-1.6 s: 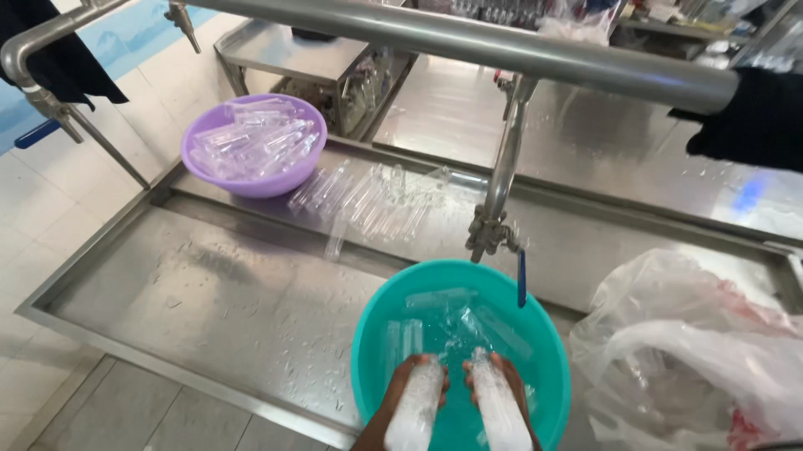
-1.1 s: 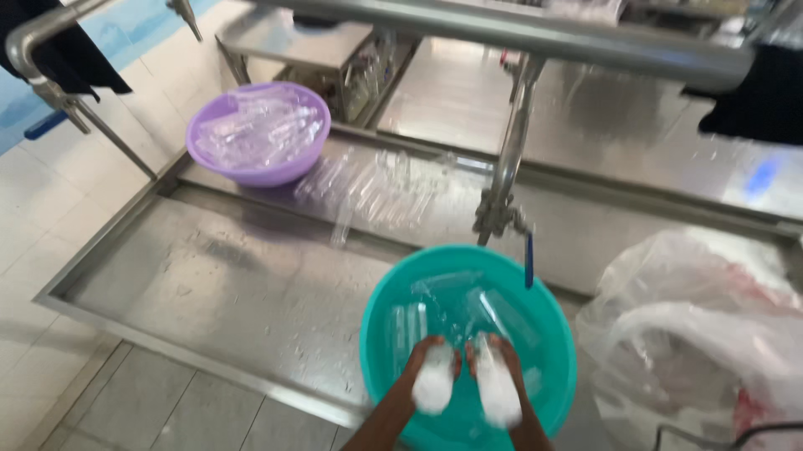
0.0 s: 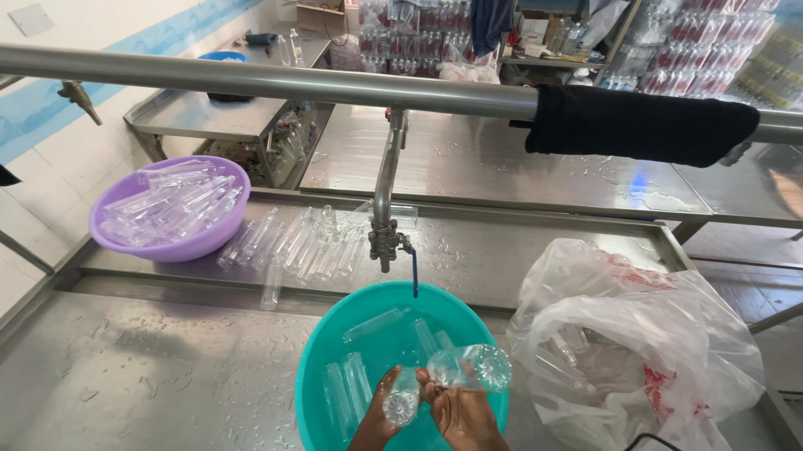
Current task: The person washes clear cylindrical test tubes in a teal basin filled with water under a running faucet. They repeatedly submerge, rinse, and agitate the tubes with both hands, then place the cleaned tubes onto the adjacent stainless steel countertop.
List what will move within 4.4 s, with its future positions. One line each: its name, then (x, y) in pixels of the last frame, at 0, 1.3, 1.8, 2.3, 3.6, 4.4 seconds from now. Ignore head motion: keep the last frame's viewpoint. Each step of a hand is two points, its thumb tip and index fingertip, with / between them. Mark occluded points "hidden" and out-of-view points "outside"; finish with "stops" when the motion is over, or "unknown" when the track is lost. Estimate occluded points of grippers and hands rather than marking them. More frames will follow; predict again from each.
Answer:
clear plastic bottle: (403, 397) (326, 378) (272, 332) (278, 221) hidden hidden
clear plastic bottle: (468, 368) (386, 423) (294, 341) (295, 227) hidden hidden
clear plastic bottle: (336, 400) (336, 400) (336, 400) (336, 400) (336, 400) (347, 377)
clear plastic bottle: (358, 387) (358, 387) (358, 387) (358, 387) (358, 387) (369, 369)
left hand: (400, 377)/(408, 370) (324, 351)/(363, 377) (271, 292)/(308, 312) (306, 231)/(292, 219) (323, 348)/(318, 328) (339, 386)/(356, 362)
right hand: (467, 364)/(420, 371) (387, 371)/(393, 385) (398, 373)/(401, 406) (468, 421)/(476, 437) (469, 391)/(460, 371) (384, 387)/(361, 383)

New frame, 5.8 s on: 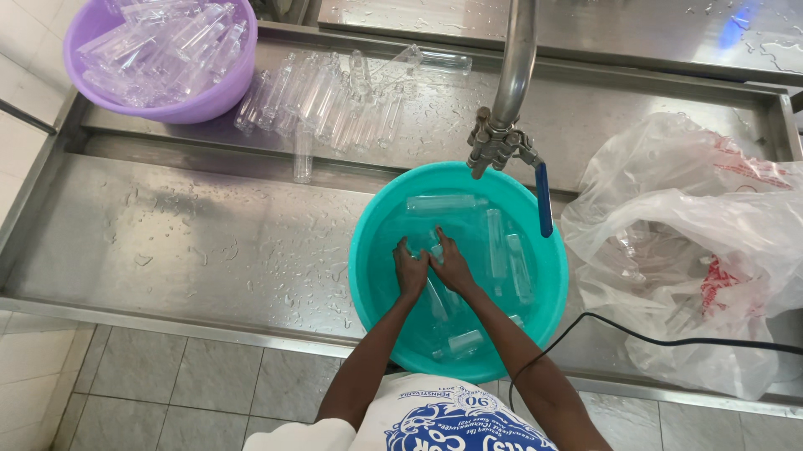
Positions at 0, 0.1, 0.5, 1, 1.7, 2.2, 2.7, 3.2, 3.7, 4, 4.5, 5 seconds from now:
clear plastic bottle: (420, 266) (421, 264) (423, 258) (423, 256) (422, 254) (420, 254) (421, 252) (421, 252) (421, 251) (424, 250) (418, 286) (411, 296)
clear plastic bottle: (440, 263) (441, 262) (442, 257) (441, 254) (440, 255) (441, 254) (441, 253) (442, 252) (442, 252) (448, 255) (464, 283) (487, 304)
left hand: (422, 250)/(403, 236) (424, 245)/(402, 230) (433, 242)/(413, 224) (432, 238)/(415, 221) (432, 239)/(413, 221) (433, 238)/(413, 219) (432, 238)/(412, 220) (432, 238)/(412, 219) (432, 237)/(410, 219) (438, 243)/(414, 223) (436, 249)/(434, 242) (424, 241)/(435, 246)
right hand: (427, 251)/(437, 224) (427, 250)/(439, 224) (432, 248)/(446, 222) (432, 245)/(446, 219) (433, 245)/(448, 220) (432, 245)/(448, 220) (432, 245)/(447, 220) (431, 245)/(447, 219) (432, 244)/(448, 218) (440, 241)/(450, 217) (464, 244)/(461, 238) (483, 247)/(463, 247)

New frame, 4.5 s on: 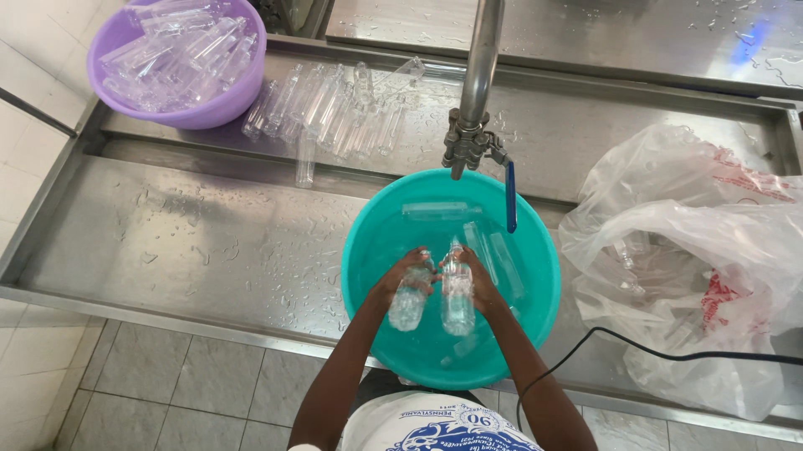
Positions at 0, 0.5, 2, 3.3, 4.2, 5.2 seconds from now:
clear plastic bottle: (410, 293) (403, 303) (407, 278) (399, 302) (399, 276) (467, 274)
clear plastic bottle: (457, 292) (478, 313) (458, 276) (436, 292) (421, 273) (521, 252)
left hand: (429, 256)/(428, 250) (417, 249)/(428, 253) (405, 257)/(418, 265) (396, 255)/(421, 263) (400, 229)/(404, 242) (443, 232)/(483, 252)
right hand: (457, 252)/(455, 246) (474, 256)/(455, 256) (464, 259)/(452, 264) (441, 248)/(432, 247) (402, 233)/(387, 245) (519, 261)/(537, 243)

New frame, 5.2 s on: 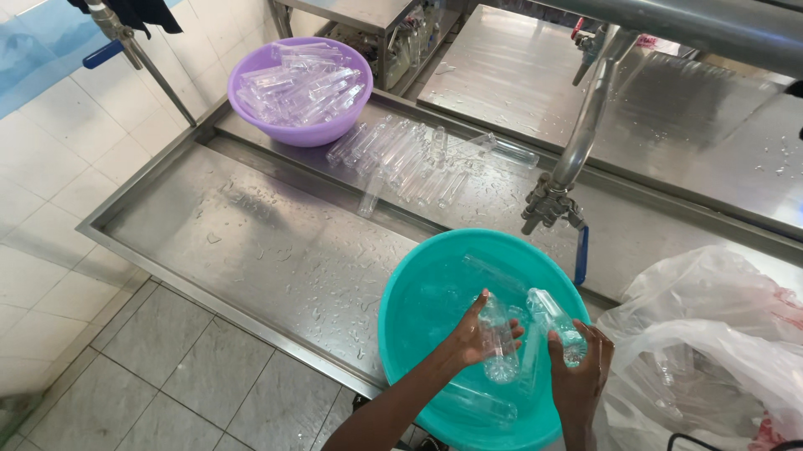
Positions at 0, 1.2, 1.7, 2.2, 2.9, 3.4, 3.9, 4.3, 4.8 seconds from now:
clear plastic bottle: (497, 338) (378, 135) (366, 130) hidden hidden hidden hidden hidden hidden
clear plastic bottle: (558, 327) (397, 136) (382, 135) hidden hidden hidden hidden hidden hidden
clear plastic bottle: (529, 357) (529, 357) (529, 357) (529, 357) (529, 357) (469, 335) (464, 320) stops
clear plastic bottle: (530, 341) (530, 341) (530, 341) (530, 341) (530, 341) (520, 333) (512, 322) (493, 326) (490, 323)
left hand: (484, 291)/(516, 321) (403, 144)/(393, 132) (387, 142)/(370, 121) (395, 143)/(387, 122) (462, 329)/(474, 309) (467, 359)/(488, 338) (477, 338)/(490, 312) (475, 316)/(476, 293) (482, 319)/(482, 292)

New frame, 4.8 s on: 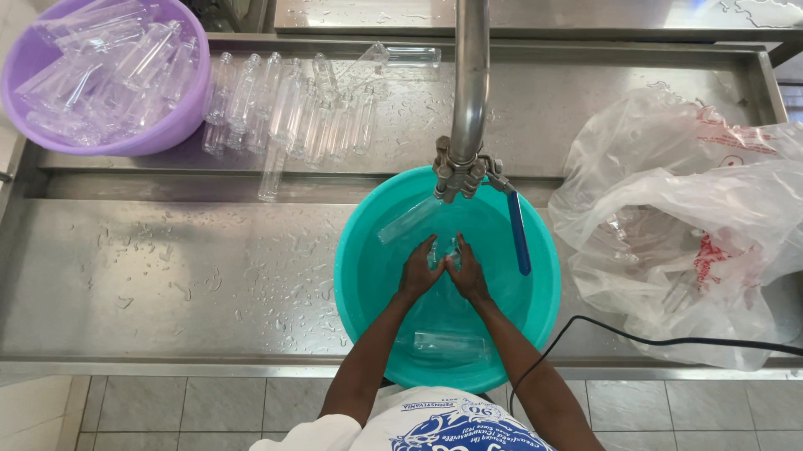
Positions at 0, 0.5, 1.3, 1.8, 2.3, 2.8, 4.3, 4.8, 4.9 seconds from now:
clear plastic bottle: (430, 266) (432, 262) (433, 260) (434, 261) (424, 302) (425, 304) (404, 281) (417, 270) (403, 295)
clear plastic bottle: (454, 263) (455, 260) (454, 260) (455, 261) (499, 304) (510, 307) (460, 274) (465, 263) (484, 283)
left hand: (445, 259)/(436, 232) (450, 257)/(433, 225) (448, 255)/(435, 227) (449, 244)/(437, 226) (445, 243)/(455, 251) (434, 244)/(445, 249) (403, 249)/(409, 259) (411, 237)/(420, 249) (408, 242)/(428, 252)
right hand: (445, 254)/(458, 229) (446, 252)/(461, 229) (446, 253)/(464, 229) (452, 240)/(460, 223) (486, 249)/(470, 251) (498, 250)/(476, 251) (464, 243)/(459, 253) (465, 230)/(446, 248) (478, 239)/(455, 239)

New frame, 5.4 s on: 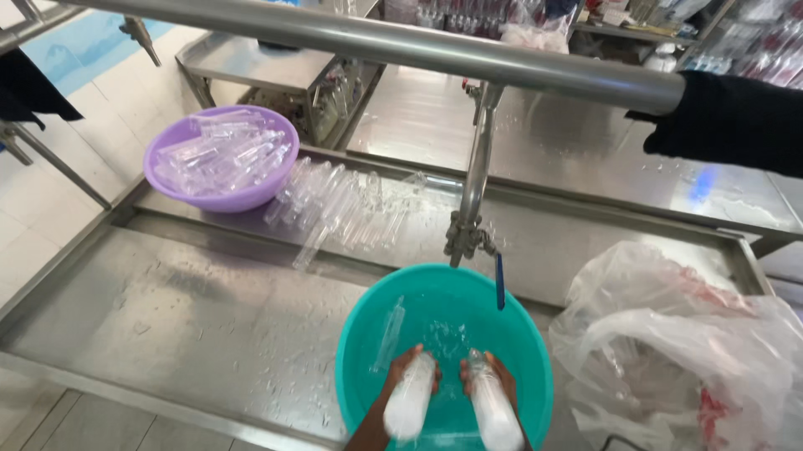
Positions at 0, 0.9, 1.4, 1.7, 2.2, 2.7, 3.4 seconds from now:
clear plastic bottle: (410, 395) (415, 399) (424, 387) (418, 381) (407, 367) (438, 333) (421, 328)
clear plastic bottle: (493, 403) (492, 406) (465, 389) (447, 394) (443, 388) (469, 339) (441, 325)
left hand: (421, 346)/(431, 356) (429, 345)/(433, 358) (418, 347)/(443, 353) (414, 341)/(441, 351) (402, 330)/(419, 348) (434, 295)/(456, 311) (399, 296)/(439, 306)
right hand: (489, 353)/(469, 354) (482, 360)/(458, 369) (471, 343)/(443, 354) (448, 344)/(429, 349) (464, 338)/(454, 334) (467, 308)/(461, 307) (431, 329)/(438, 305)

